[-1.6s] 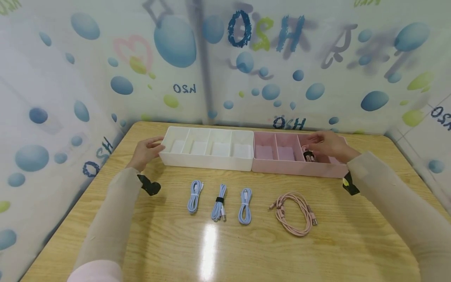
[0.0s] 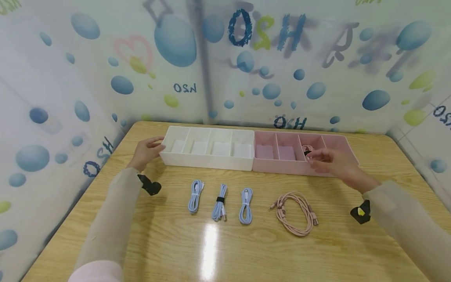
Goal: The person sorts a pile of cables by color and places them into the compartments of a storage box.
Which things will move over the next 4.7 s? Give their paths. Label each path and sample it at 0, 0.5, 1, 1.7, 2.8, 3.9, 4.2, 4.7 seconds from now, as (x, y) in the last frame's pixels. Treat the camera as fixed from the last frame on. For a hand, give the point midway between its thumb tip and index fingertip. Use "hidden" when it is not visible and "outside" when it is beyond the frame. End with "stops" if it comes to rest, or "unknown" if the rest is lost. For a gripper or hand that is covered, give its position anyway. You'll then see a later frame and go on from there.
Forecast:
right hand: (305, 160) (302, 170) (300, 180) (300, 190) (296, 196) (294, 199) stops

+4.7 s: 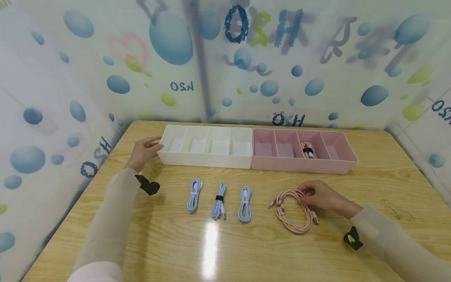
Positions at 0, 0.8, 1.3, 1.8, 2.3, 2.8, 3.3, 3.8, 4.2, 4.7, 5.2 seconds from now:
coiled pink cable: (295, 211) (295, 211) (295, 211) (294, 212) (294, 211) (294, 208) (295, 204) (296, 198) (296, 192) (296, 181) (299, 166)
right hand: (293, 197) (292, 195) (292, 196) (293, 197) (294, 196) (294, 193) (297, 189) (299, 184) (300, 177) (300, 167) (304, 155)

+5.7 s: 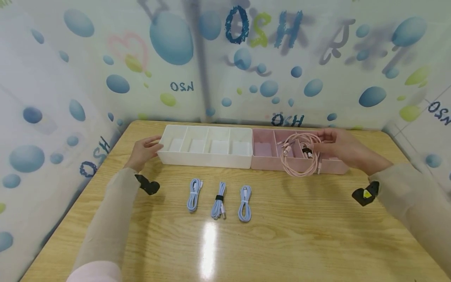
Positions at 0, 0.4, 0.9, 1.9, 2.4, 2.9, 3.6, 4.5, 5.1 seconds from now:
coiled pink cable: (300, 154) (297, 148) (297, 142) (300, 135) (294, 137) (291, 140) (289, 142) (286, 144) (285, 144)
right hand: (306, 143) (304, 136) (303, 131) (308, 124) (300, 127) (297, 129) (292, 131) (287, 134) (285, 135)

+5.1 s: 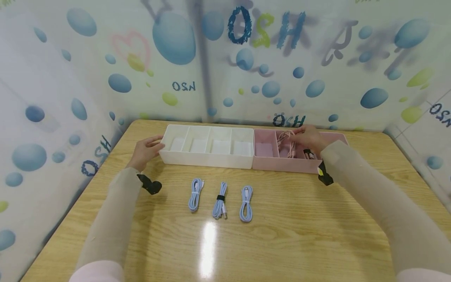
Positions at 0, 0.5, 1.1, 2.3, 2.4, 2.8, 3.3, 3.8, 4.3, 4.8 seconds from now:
right hand: (286, 136) (285, 136) (287, 137) (292, 134) (292, 134) (292, 133) (288, 136) (285, 142) (280, 148) (271, 159)

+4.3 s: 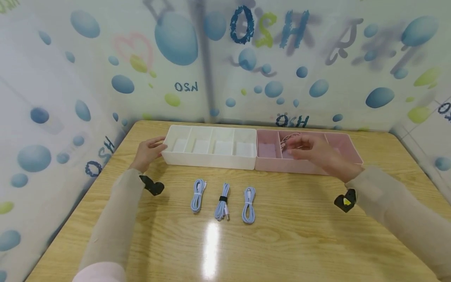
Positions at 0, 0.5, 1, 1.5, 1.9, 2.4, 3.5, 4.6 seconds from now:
right hand: (283, 148) (274, 160) (264, 173) (259, 182) (255, 189) (253, 190) (248, 192) (246, 192)

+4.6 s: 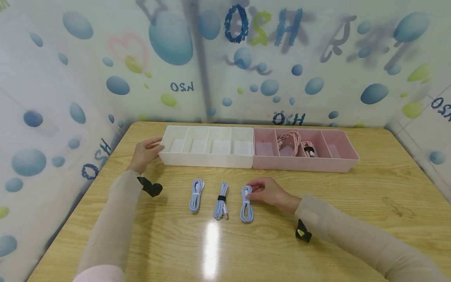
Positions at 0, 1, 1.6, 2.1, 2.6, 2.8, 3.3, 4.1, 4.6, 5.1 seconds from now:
light blue cable with white tie: (247, 204) (248, 202) (251, 203) (257, 197) (257, 192) (255, 190) (252, 184) (251, 165) (248, 153) (246, 145)
right hand: (244, 191) (243, 190) (245, 189) (251, 184) (251, 179) (248, 177) (245, 171) (245, 152) (243, 141) (241, 133)

